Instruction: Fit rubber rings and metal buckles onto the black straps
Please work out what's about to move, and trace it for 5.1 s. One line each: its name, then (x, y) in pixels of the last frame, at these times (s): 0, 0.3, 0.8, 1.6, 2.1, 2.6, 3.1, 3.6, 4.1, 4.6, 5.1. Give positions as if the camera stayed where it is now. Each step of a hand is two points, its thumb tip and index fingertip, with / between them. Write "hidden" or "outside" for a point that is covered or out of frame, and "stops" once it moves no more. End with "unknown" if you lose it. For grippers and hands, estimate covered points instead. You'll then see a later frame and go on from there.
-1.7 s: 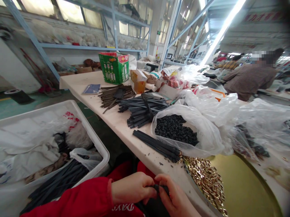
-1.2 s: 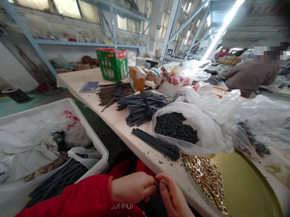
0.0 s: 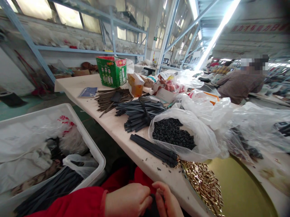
black strap: (153, 197) (156, 192) (157, 162) (147, 145) (153, 153) stops
black strap: hidden hidden hidden hidden (113, 164) (144, 156) (157, 151) (157, 164) (158, 158) (164, 169) (161, 163)
black rubber ring: hidden hidden hidden hidden hidden hidden (165, 146) (161, 162) hidden hidden hidden
left hand: (151, 201)/(146, 214) (154, 197)/(151, 211) (152, 162)/(150, 162) (135, 127)/(134, 127) (141, 122)/(139, 122) (152, 151)/(156, 148) (157, 152)/(155, 158) (156, 167)/(160, 166) (156, 162)/(154, 170) (163, 173)/(161, 181) (159, 167)/(163, 173)
right hand: (157, 194)/(152, 188) (160, 192)/(155, 185) (171, 165)/(168, 163) (161, 156)/(161, 146) (174, 137)/(172, 137) (167, 134)/(167, 136) (168, 145)/(167, 143) (162, 162)/(162, 160) (188, 167)/(187, 168) (192, 165)/(190, 167) (171, 166)/(169, 163)

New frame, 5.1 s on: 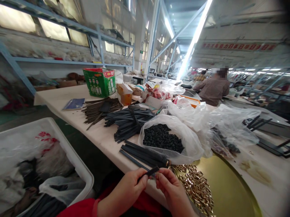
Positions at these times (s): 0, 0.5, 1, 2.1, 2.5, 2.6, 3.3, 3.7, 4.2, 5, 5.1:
black strap: (150, 172) (149, 180) (151, 180) (151, 184) (153, 181) (152, 178) (145, 161) (146, 162) (145, 170) (145, 174) (144, 176)
gold metal buckle: (156, 174) (149, 179) (145, 181) (145, 183) (146, 181) (146, 178) (144, 168) (143, 163) (144, 172) (144, 175) (144, 176)
black rubber ring: hidden hidden hidden hidden hidden hidden hidden (150, 166) (150, 173) stops
left hand: (148, 177)/(153, 183) (149, 186)/(152, 184) (148, 184)/(144, 187) (144, 188)/(143, 193) (147, 186)/(143, 186) (146, 182)/(146, 177) (145, 161)/(145, 166) (148, 166)/(147, 169) (148, 176)/(149, 180) (144, 176)/(146, 181) (143, 177)/(145, 184)
right hand: (160, 174)/(159, 171) (151, 179)/(151, 177) (150, 181)/(148, 181) (149, 185)/(147, 185) (149, 183)/(149, 188) (149, 179)/(148, 184) (164, 142)/(162, 142) (148, 167)/(151, 171) (149, 174)/(149, 177) (155, 170)/(152, 174) (154, 171)/(152, 178)

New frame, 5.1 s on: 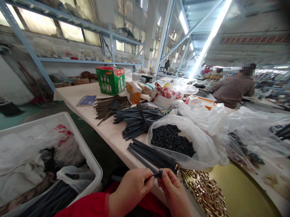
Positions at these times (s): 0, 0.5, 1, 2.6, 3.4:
black strap: (153, 176) (151, 178) (148, 181) (156, 204) (156, 204)
gold metal buckle: (153, 176) (153, 178) (152, 179) (167, 204) hidden
black rubber ring: (160, 173) (158, 177) (157, 185) (154, 205) (159, 204)
left hand: (152, 178)/(153, 184) (151, 182)/(157, 180) (152, 183)/(149, 180) (152, 208)/(153, 208) (154, 206)/outside
right hand: (163, 173)/(161, 179) (160, 176)/(157, 174) (159, 185)/(154, 179) (158, 203)/(153, 197) (163, 200)/(156, 191)

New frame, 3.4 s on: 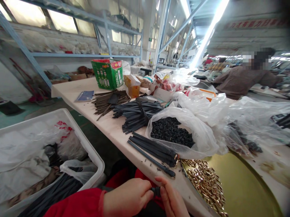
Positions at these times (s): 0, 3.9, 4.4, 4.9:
black strap: hidden hidden (141, 118) (147, 157)
left hand: (153, 193)/(150, 205) (121, 115)/(123, 115) (138, 124)/(137, 113) (154, 153)/(158, 151)
right hand: (162, 187)/(155, 179) (167, 163)/(164, 159) (173, 137)/(169, 136) (171, 136)/(168, 134)

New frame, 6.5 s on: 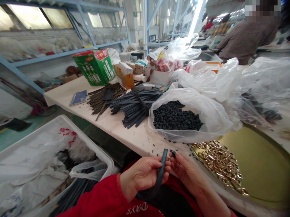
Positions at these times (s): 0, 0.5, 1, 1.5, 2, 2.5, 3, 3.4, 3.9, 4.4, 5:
black strap: (160, 172) (168, 156) (168, 164) (161, 173) (172, 162) (171, 161) (170, 168) (166, 155) (164, 152) (163, 151) (167, 161)
black rubber ring: (174, 154) (173, 155) (174, 161) (176, 163) hidden hidden hidden hidden hidden hidden hidden
gold metal buckle: hidden hidden hidden hidden hidden hidden (202, 144) (173, 161) (169, 156) (172, 159) (165, 162)
left hand: (164, 167)/(170, 161) (166, 158)/(168, 164) (163, 168)/(169, 171) (148, 182)/(160, 180) (167, 163)/(168, 158) (170, 164)/(167, 171) (167, 172)/(166, 179) (170, 160)/(170, 162) (166, 155)/(165, 159) (162, 154)/(162, 162) (167, 166)/(171, 170)
right hand: (176, 154)/(173, 154) (175, 155)/(173, 150) (175, 160)/(172, 157) (178, 160)/(175, 157) (168, 163)/(165, 159) (204, 150)/(203, 151) (208, 147)/(204, 148) (172, 162)/(169, 159) (169, 159)/(167, 154) (173, 157)/(172, 151) (168, 162)/(166, 158)

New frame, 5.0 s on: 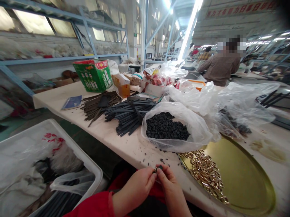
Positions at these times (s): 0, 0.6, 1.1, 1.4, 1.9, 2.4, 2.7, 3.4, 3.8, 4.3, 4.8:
black strap: (157, 169) (160, 169) (159, 175) (161, 166) (152, 150) (150, 148) (151, 156) (150, 162) (152, 162) (150, 167) (149, 176)
gold metal buckle: (155, 170) (156, 171) (154, 175) (155, 165) (152, 157) (148, 149) (148, 158) (148, 164) (149, 164) hidden hidden
black rubber ring: hidden hidden hidden hidden hidden (155, 150) (155, 160) (154, 168) (154, 166) (157, 167) (154, 174)
left hand: (157, 174)/(161, 179) (156, 175)/(154, 180) (154, 178)/(151, 182) (156, 168)/(153, 168) (152, 151)/(152, 155) (153, 152)/(152, 154) (154, 162)/(153, 166) (153, 168)/(150, 173) (150, 168)/(150, 172) (147, 169)/(150, 176) (147, 179)/(150, 188)
right hand: (158, 170)/(157, 166) (160, 170)/(156, 170) (156, 176)/(156, 177) (158, 169)/(154, 172) (165, 132)/(163, 132) (155, 151)/(156, 152) (154, 160)/(157, 163) (156, 170)/(156, 174) (153, 168)/(153, 171) (156, 166)/(153, 167) (156, 171)/(153, 174)

